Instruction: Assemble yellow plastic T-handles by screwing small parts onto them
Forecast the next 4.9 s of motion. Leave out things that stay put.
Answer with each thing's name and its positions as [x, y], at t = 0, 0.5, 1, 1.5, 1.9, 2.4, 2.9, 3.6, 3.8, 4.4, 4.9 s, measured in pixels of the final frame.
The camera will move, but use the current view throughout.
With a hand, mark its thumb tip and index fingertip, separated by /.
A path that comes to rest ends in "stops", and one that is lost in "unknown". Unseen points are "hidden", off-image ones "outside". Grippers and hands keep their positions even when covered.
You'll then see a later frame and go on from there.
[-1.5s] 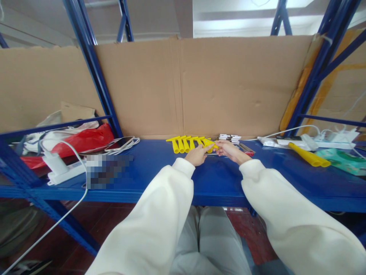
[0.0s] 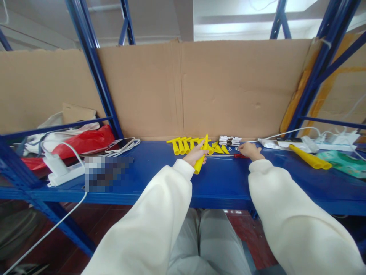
yellow plastic T-handle: [202, 157] [202, 156] [202, 156] [202, 156] [204, 155] [205, 157] [205, 158] [206, 159] [206, 158] [203, 156] [193, 153]
small metal screw: hidden hidden [236, 151] [232, 148] [219, 142] [217, 143] [216, 144] [215, 144] [215, 143] hidden hidden
left hand: [209, 152]/[203, 139] [208, 153]/[202, 139] [209, 153]/[203, 139] [209, 152]/[203, 139] [212, 152]/[208, 140] [214, 154]/[212, 142] [214, 155]/[212, 143] [214, 155]/[213, 143] [215, 154]/[216, 143] [215, 152]/[212, 140] [201, 148]/[198, 137]
right hand: [240, 150]/[236, 150] [240, 150]/[238, 151] [234, 153]/[235, 153] [228, 146]/[230, 148] [215, 140]/[220, 143] [212, 141]/[217, 144] [212, 142]/[216, 145] [211, 142]/[216, 145] [211, 141]/[217, 141] [214, 138]/[216, 140] [230, 157]/[236, 156]

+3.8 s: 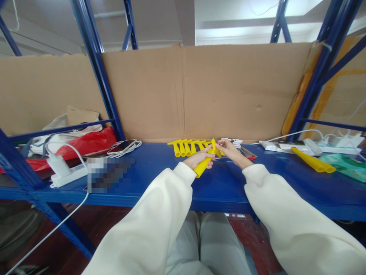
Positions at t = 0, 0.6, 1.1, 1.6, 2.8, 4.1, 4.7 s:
yellow plastic T-handle: [206, 160] [204, 158] [194, 156] [190, 156] [192, 158] stops
red-handled screwdriver: [231, 158] [231, 158] [235, 158] [235, 158] [231, 150] stops
left hand: [216, 156]/[217, 145] [216, 154]/[213, 142] [202, 150]/[199, 139] [197, 151]/[194, 141] [198, 155]/[193, 145] [200, 155]/[193, 144] [201, 155]/[194, 144]
right hand: [211, 143]/[217, 144] [214, 140]/[217, 143] [231, 159]/[237, 159] [233, 162]/[238, 158] [228, 154]/[234, 152] [229, 155]/[233, 154] [229, 155]/[235, 157]

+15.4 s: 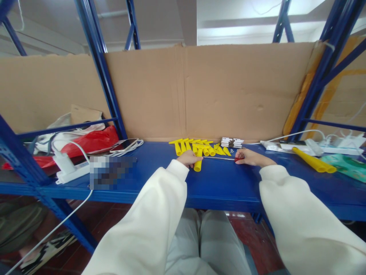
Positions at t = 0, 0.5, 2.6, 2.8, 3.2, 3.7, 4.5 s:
black and white card sleeve: hidden hidden [228, 140] [229, 138] [232, 128] [209, 140] [204, 140]
left hand: [202, 159]/[197, 164] [205, 156]/[200, 162] [199, 153]/[202, 158] [199, 153]/[201, 157] [200, 151]/[202, 155] [206, 141]/[207, 145] [194, 142]/[194, 142]
right hand: [232, 164]/[236, 159] [231, 160]/[234, 158] [233, 140]/[233, 141] [235, 139]/[235, 140] [238, 130]/[240, 131] [216, 140]/[216, 138] [213, 139]/[217, 143]

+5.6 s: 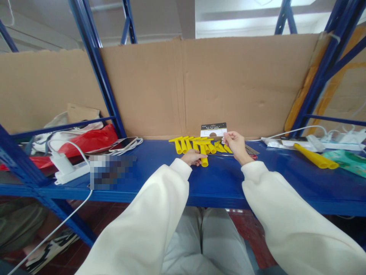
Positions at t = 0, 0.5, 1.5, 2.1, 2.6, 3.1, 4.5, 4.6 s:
yellow plastic T-handle: [204, 154] [188, 138] hidden [182, 137] [189, 138] hidden [216, 157] [217, 157]
black and white card sleeve: [214, 131] [215, 130] [207, 138] [199, 140] [198, 138] [198, 139] [203, 141] [203, 143]
left hand: [211, 156]/[206, 154] [197, 142]/[195, 141] unknown
right hand: [221, 130]/[225, 137] [223, 129]/[227, 137] [216, 136]/[220, 141] [211, 138]/[214, 143] [206, 137]/[213, 142] [204, 137]/[212, 142] [211, 139]/[217, 142] [211, 141]/[216, 142]

